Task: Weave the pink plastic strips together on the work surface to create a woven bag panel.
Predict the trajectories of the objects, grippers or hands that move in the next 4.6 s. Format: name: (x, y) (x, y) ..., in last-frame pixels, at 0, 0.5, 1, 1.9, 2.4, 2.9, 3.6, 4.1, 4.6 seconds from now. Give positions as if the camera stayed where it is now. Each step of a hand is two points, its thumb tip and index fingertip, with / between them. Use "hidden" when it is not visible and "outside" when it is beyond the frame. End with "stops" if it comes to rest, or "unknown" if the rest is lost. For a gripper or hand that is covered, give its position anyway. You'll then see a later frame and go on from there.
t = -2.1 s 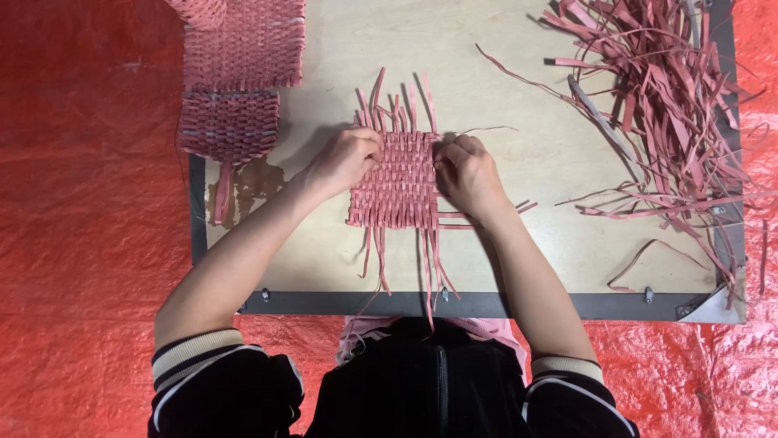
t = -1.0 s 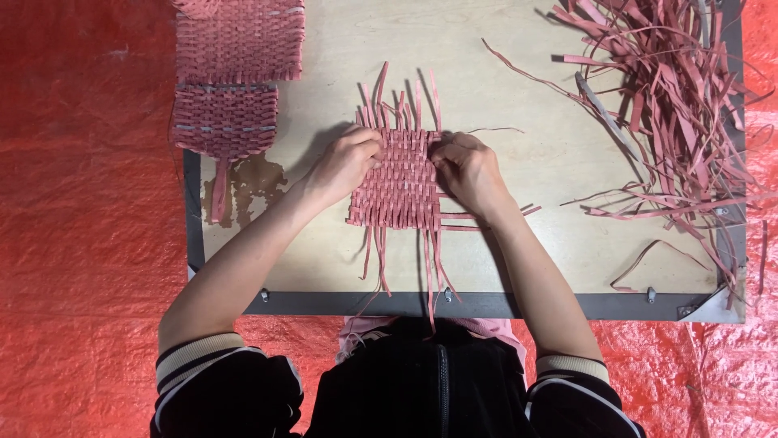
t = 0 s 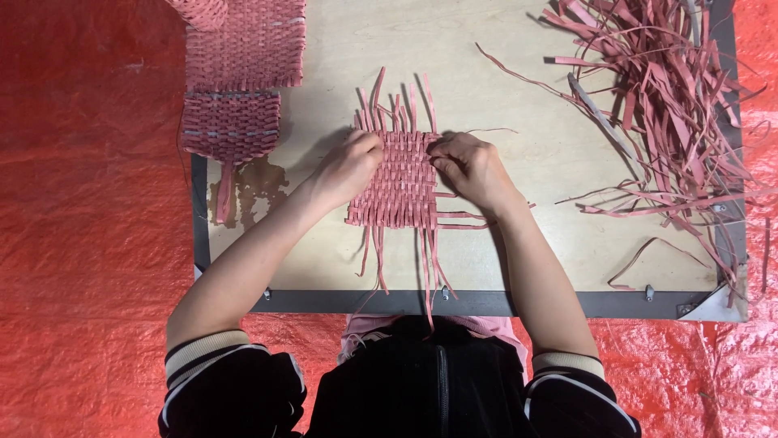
left hand: (376, 168)/(374, 166) (369, 166)/(366, 164) (374, 164)/(369, 157) (365, 157)/(363, 162) (363, 166)/(363, 167) (375, 160)/(376, 158) (364, 160)/(359, 158) (365, 168)/(368, 166) (365, 169)/(360, 170)
right hand: (434, 161)/(431, 156) (429, 175)/(430, 156) (427, 168)/(426, 154) (421, 166)/(424, 152) (423, 166)/(426, 154) (421, 166)/(423, 154) (416, 165)/(417, 153) (415, 170)/(418, 157) (411, 176)/(417, 156)

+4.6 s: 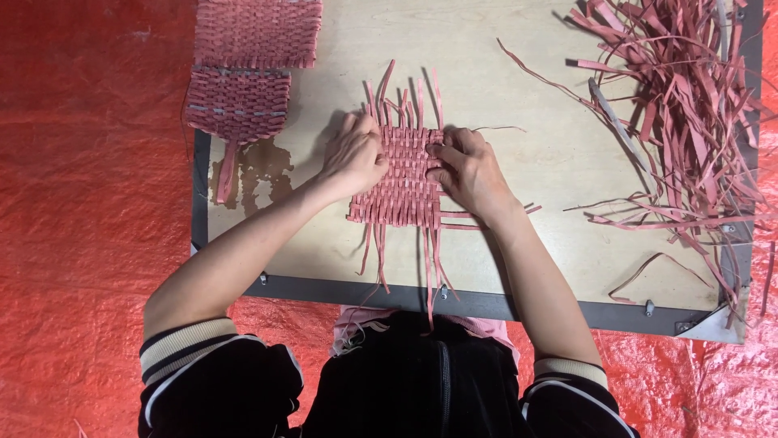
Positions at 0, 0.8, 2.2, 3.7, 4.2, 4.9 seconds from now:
pink woven panel with loose strip ends: (397, 176) (397, 180) (406, 183) (430, 191) (441, 203) (444, 212)
left hand: (377, 162)/(371, 163) (378, 172)/(370, 164) (371, 173)/(361, 179) (404, 174)/(399, 158) (410, 198)/(410, 177) (415, 213)/(416, 193)
right hand: (424, 174)/(431, 153) (425, 178)/(426, 154) (452, 166)/(446, 168) (442, 175)/(437, 169) (426, 204)/(420, 196) (443, 202)/(442, 198)

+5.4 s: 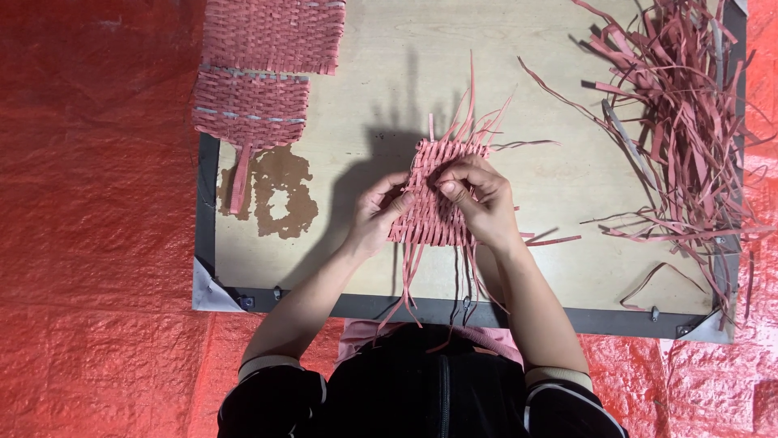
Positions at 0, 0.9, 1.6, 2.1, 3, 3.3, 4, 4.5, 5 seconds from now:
pink woven panel with loose strip ends: (439, 192) (443, 200) (437, 194) (435, 191) (436, 189) (434, 188) (433, 186) (435, 184) (425, 175)
left hand: (409, 198)/(412, 180) (417, 202)/(418, 191) (411, 198)/(410, 189) (403, 189)/(407, 180) (404, 186)/(407, 170) (397, 175)/(396, 162) (394, 166)/(398, 171) (393, 159)/(394, 166) (381, 153)/(374, 156)
right hand: (439, 180)/(437, 183) (444, 187)/(450, 190) (425, 187)/(432, 192) (431, 179)/(435, 183) (423, 171)/(429, 168) (428, 170)/(429, 163) (416, 164)/(418, 165) (423, 161)/(417, 159) (491, 136)/(485, 148)

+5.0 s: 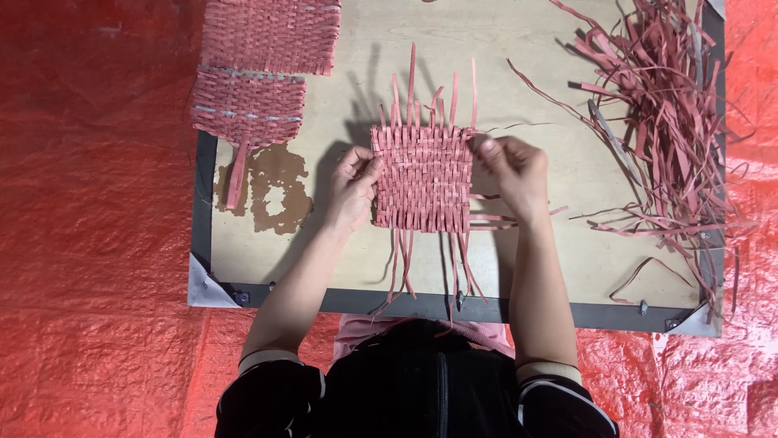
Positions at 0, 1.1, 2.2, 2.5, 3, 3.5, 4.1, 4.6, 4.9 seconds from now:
pink woven panel with loose strip ends: (422, 179) (419, 194) (420, 204) (418, 198) (419, 199) (422, 197) (427, 205) stops
left hand: (379, 157)/(372, 160) (393, 182)/(392, 168) (396, 187)/(394, 176) (391, 180)/(387, 167) (397, 182)/(392, 164) (395, 183)/(392, 163) (402, 191)/(400, 175) stops
right hand: (485, 141)/(479, 153) (464, 176)/(464, 178) (464, 171)/(469, 179) (464, 166)/(465, 161) (478, 162)/(473, 157) (484, 161)/(479, 155) (467, 172)/(476, 160) (472, 164)/(474, 155) (469, 171)/(472, 156)

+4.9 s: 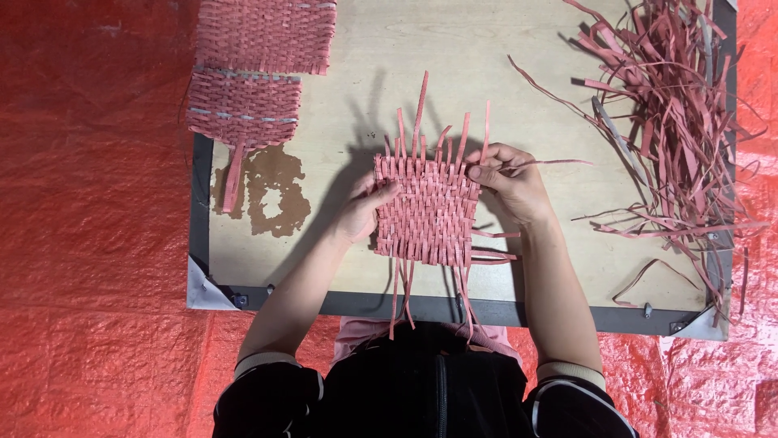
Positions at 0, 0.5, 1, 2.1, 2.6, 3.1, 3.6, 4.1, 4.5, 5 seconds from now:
pink woven panel with loose strip ends: (425, 211) (427, 207) (416, 206) (421, 207) (437, 185) (454, 181) (465, 185) (479, 190) stops
left hand: (398, 187)/(397, 174) (400, 168)/(401, 157) (403, 168)/(403, 161) (399, 186)/(399, 165) (411, 235)/(436, 206) (458, 232)/(479, 227) (463, 256)/(479, 223) (454, 243)/(484, 235) (450, 245)/(483, 244) (462, 253)/(481, 248)
right hand: (468, 172)/(471, 156) (511, 159)/(541, 142) (415, 169)/(404, 152) (401, 176)/(392, 157) (459, 254)/(472, 226) (477, 263)/(483, 253) (507, 291)/(492, 256) (513, 301)/(503, 261) (496, 304)/(501, 284) (505, 276)/(504, 270)

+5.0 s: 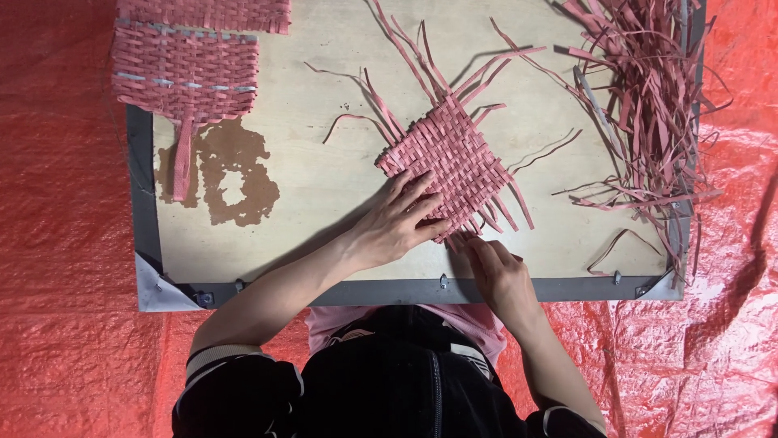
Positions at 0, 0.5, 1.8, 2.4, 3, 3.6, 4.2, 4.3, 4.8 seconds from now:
left hand: (425, 230)/(443, 224) (436, 236)/(438, 223) (406, 183)/(393, 167) (434, 190)/(424, 197) (410, 186)/(386, 199) (416, 185)/(390, 200) (392, 178)/(396, 181) (386, 171)/(389, 181) (381, 171)/(382, 184)
right hand: (467, 251)/(466, 245) (462, 226)/(461, 220) (451, 227)/(452, 216) (447, 245)/(441, 243) (441, 255)/(438, 259) (439, 251)/(436, 251) (436, 249)/(431, 248) (435, 250)/(430, 250) (438, 253)/(437, 258)

